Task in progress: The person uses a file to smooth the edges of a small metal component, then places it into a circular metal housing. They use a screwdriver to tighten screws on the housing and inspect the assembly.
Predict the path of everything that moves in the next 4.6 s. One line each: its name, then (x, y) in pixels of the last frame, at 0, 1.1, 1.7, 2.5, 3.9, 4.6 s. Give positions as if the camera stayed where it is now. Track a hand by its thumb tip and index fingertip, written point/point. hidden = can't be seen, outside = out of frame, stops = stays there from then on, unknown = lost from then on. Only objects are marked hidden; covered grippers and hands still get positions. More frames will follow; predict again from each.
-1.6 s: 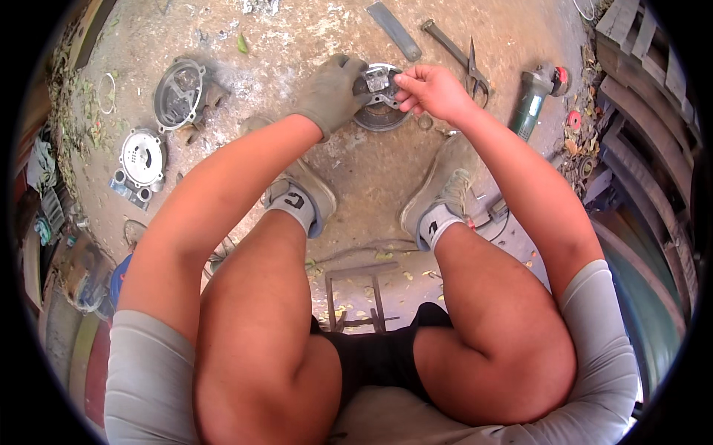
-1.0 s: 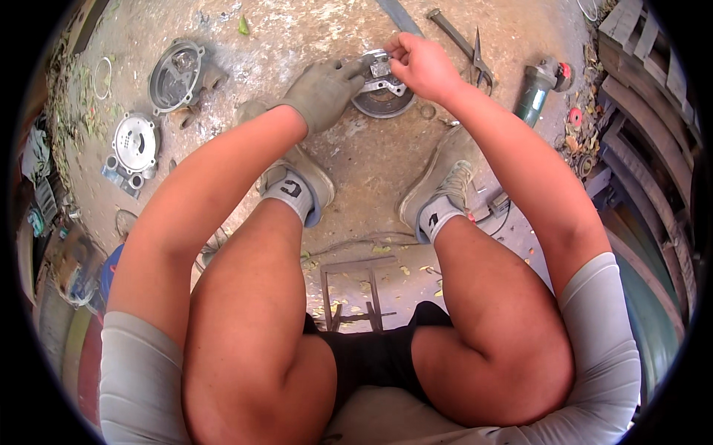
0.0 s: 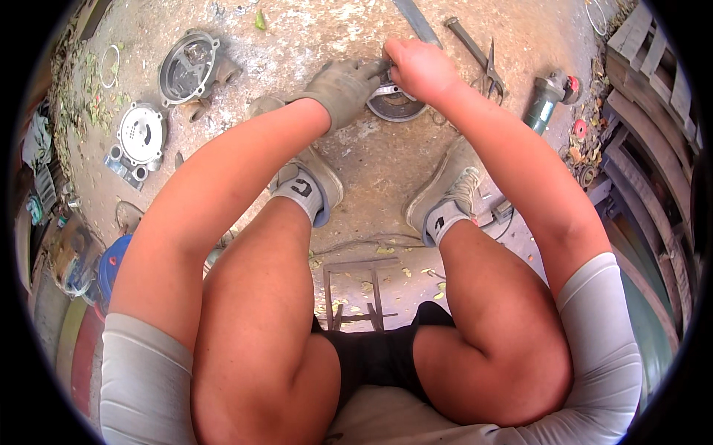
grey work glove: hidden hidden hidden hidden (231, 276) (239, 254)
left hand: (359, 102)/(369, 82) (362, 105)/(370, 79) (355, 103)/(369, 80) (364, 108)/(370, 81) (223, 256)/(217, 251) (228, 254)/(220, 248)
right hand: (399, 63)/(395, 58) (398, 66)/(404, 66) (396, 67)/(402, 60) (395, 67)/(402, 62) (522, 237)/(520, 243) (516, 384)/(515, 356)

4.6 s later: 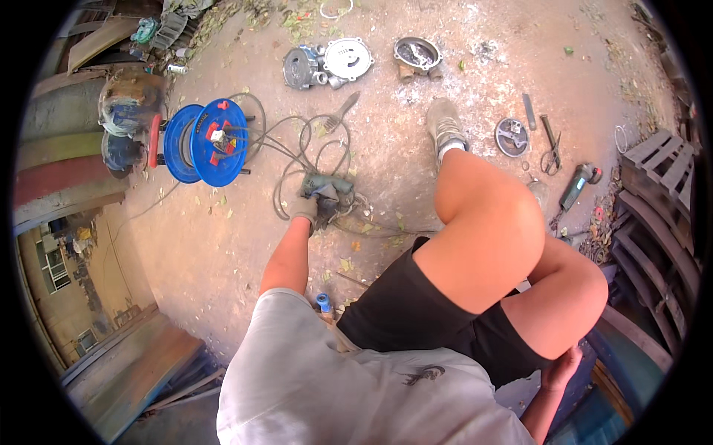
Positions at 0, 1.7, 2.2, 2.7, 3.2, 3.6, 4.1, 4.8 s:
grey work glove: (324, 205) (537, 154) (555, 154) (565, 138) (574, 133) (599, 140) (639, 130) hidden
left hand: (318, 195)/(310, 190) (564, 134)/(574, 132) (584, 99)/(575, 84) (592, 101)/(557, 106) (554, 119)/(538, 111) (589, 158)/(579, 150) (605, 166)/(596, 162) (573, 182)/(566, 166)

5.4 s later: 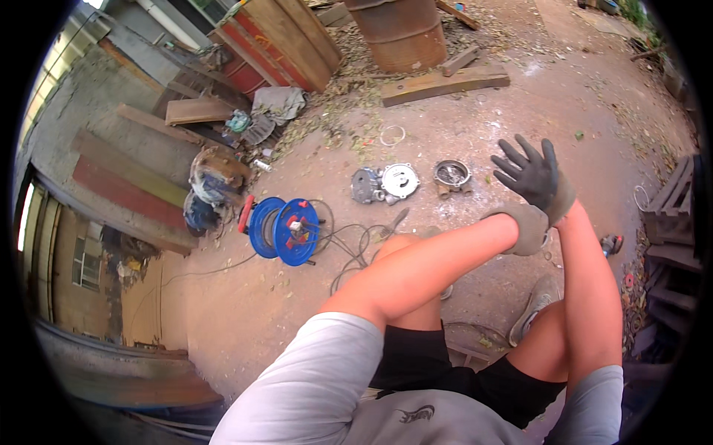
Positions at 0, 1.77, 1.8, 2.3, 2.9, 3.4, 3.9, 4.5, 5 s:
round metal housing with crossbar: (534, 235) (534, 235) (534, 235) (534, 235) (534, 235) (534, 235) (548, 249) (539, 227) (521, 314)
small square metal component: hidden hidden hidden hidden (548, 220) hidden hidden (526, 215) (489, 285)
L-shaped metal hex key: hidden hidden hidden hidden hidden hidden (609, 320) (627, 336) (608, 251)
left hand: (532, 239)/(527, 234) (540, 223)/(531, 219) (542, 218)/(534, 215) (570, 252)/(581, 243) (520, 235)/(515, 208) (528, 241)/(532, 214) (536, 252)/(546, 238) (532, 223)/(527, 223) (467, 257)/(531, 262)
right hand: (551, 137)/(514, 136) (539, 210)/(541, 204) (539, 209)/(540, 204) (512, 215)/(510, 195) (569, 298)/(569, 296) (558, 308)/(564, 305) (605, 325)/(614, 312) (617, 347)/(615, 343) (601, 271)/(585, 253)

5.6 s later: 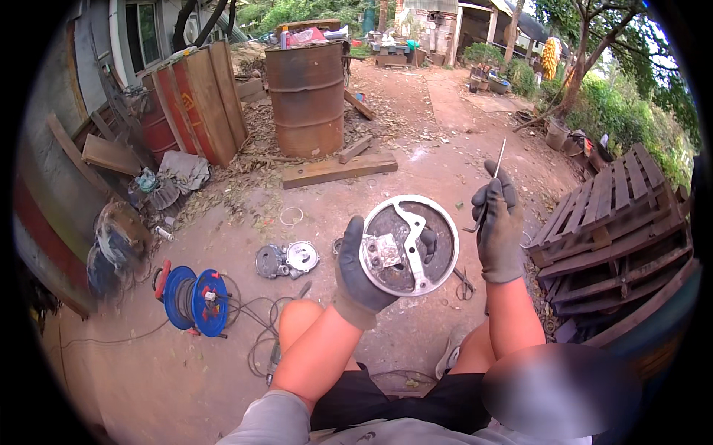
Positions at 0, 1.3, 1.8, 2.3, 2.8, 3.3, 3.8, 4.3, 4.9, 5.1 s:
round metal housing with crossbar: (409, 245) (414, 287) (410, 292) (411, 293) (406, 295) (404, 295) (400, 289) (400, 283) (389, 278) (372, 274)
small square metal component: (382, 250) (401, 295) (397, 298) (398, 298) (394, 299) (392, 297) (383, 290) (372, 271) (367, 270) (352, 272)
L-shaped metal hex key: (492, 184) (456, 260) (449, 257) (445, 259) (466, 239) (461, 256) (392, 319) (399, 331) (409, 348) (458, 319)
left hand: (350, 218)/(405, 211) (396, 262)/(415, 262) (392, 265)/(417, 266) (393, 266)/(412, 269) (388, 267)/(406, 271) (387, 267)/(403, 269) (384, 260)/(402, 269) (406, 263)/(399, 274) (403, 284)/(375, 246) (381, 282)/(351, 239)
right hand: (489, 185)/(483, 170) (444, 268)/(440, 259) (444, 253)/(435, 245) (438, 264)/(436, 254) (481, 224)/(464, 221) (458, 245)/(451, 234) (413, 333)/(408, 326) (408, 342)/(398, 327) (424, 347)/(419, 345) (433, 342)/(429, 342)

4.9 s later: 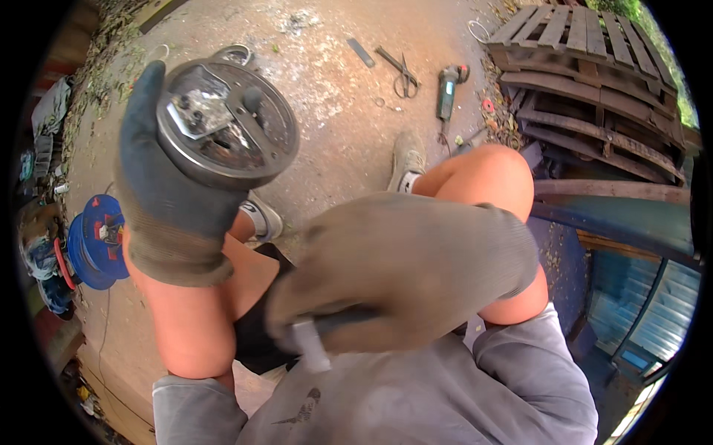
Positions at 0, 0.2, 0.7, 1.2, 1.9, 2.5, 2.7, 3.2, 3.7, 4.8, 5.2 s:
round metal housing with crossbar: (227, 122) (183, 136) (190, 139) (198, 143) (229, 93) (203, 105) (190, 107) (195, 105) (229, 110) (264, 84) (173, 71)
small square metal component: (198, 113) (161, 137) (159, 147) (158, 159) (217, 87) (192, 98) (180, 99) (185, 96) hidden hidden (137, 94)
L-shaped metal hex key: (311, 343) (429, 237) (410, 196) (464, 232) (567, 309) (575, 311) (560, 329) (581, 304) (475, 178) (392, 152) (575, 132)
black-framed glasses: hidden hidden hidden hidden (334, 278) (336, 281) (299, 294) (319, 289) (316, 188) (399, 82) (571, 73)
left hand: (262, 126)/(183, 63) (212, 141)/(117, 86) (256, 165)/(200, 99) (253, 144)/(222, 92) (202, 54)/(204, 49) (263, 171)/(234, 120) (261, 181)/(232, 126) (261, 225)/(225, 157) (177, 56)/(212, 67) (209, 11)/(224, 45) (116, 58)/(153, 38)
right hand: (348, 338)/(334, 313) (367, 332)/(358, 312) (412, 252)/(413, 241) (436, 218)/(451, 212) (508, 352)/(442, 348) (486, 366)/(452, 367) (475, 380)/(433, 380) (510, 340)/(472, 347) (426, 188)/(393, 180) (397, 144)/(408, 115) (585, 131)/(582, 113)

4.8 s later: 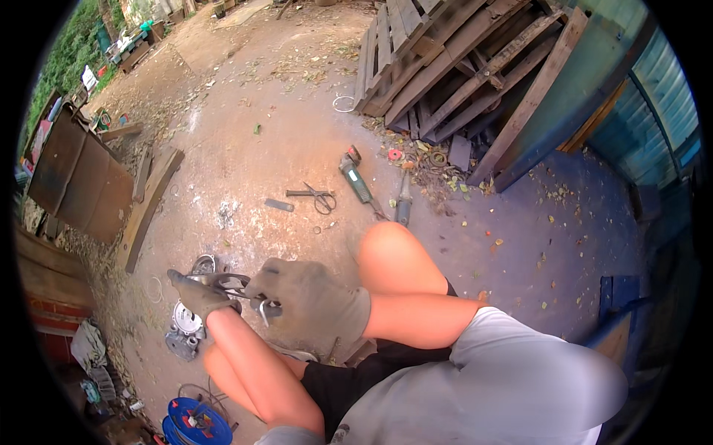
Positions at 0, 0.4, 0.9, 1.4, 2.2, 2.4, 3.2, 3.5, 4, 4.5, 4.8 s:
round metal housing with crossbar: (226, 287) (175, 309) (178, 319) (187, 314) (176, 334) (177, 335) (191, 307) (185, 326) (208, 334) (227, 327) (230, 331)
small square metal component: hidden (165, 328) (169, 333) (177, 327) (170, 340) (171, 339) (182, 311) (180, 332) (209, 349) (228, 335) (230, 338)
L-shaped metal hex key: (264, 310) (410, 154) hidden hidden hidden hidden (237, 395) (228, 388) (222, 314) (235, 319) (237, 325)
black-framed glasses: (239, 287) (369, 112) (347, 187) (335, 190) (327, 197) stops
left hand: (169, 269)/(191, 275) (143, 316)/(153, 296) (171, 320)/(152, 315) (155, 318)/(169, 306) (247, 343)/(272, 318) (249, 348)/(275, 324) (154, 310)/(161, 292) (151, 336)/(160, 306) (171, 335)/(183, 308) (196, 320)/(210, 298) (200, 321)/(218, 305)
right hand: (265, 305)/(259, 291) (413, 146)/(406, 131) (367, 194)/(370, 193) (349, 195)/(355, 193) (285, 424)/(269, 419) (301, 427)/(285, 422) (307, 441)/(295, 431) (231, 395)/(217, 388) (238, 320)/(209, 316) (248, 323)/(218, 322) (251, 320)/(222, 323)

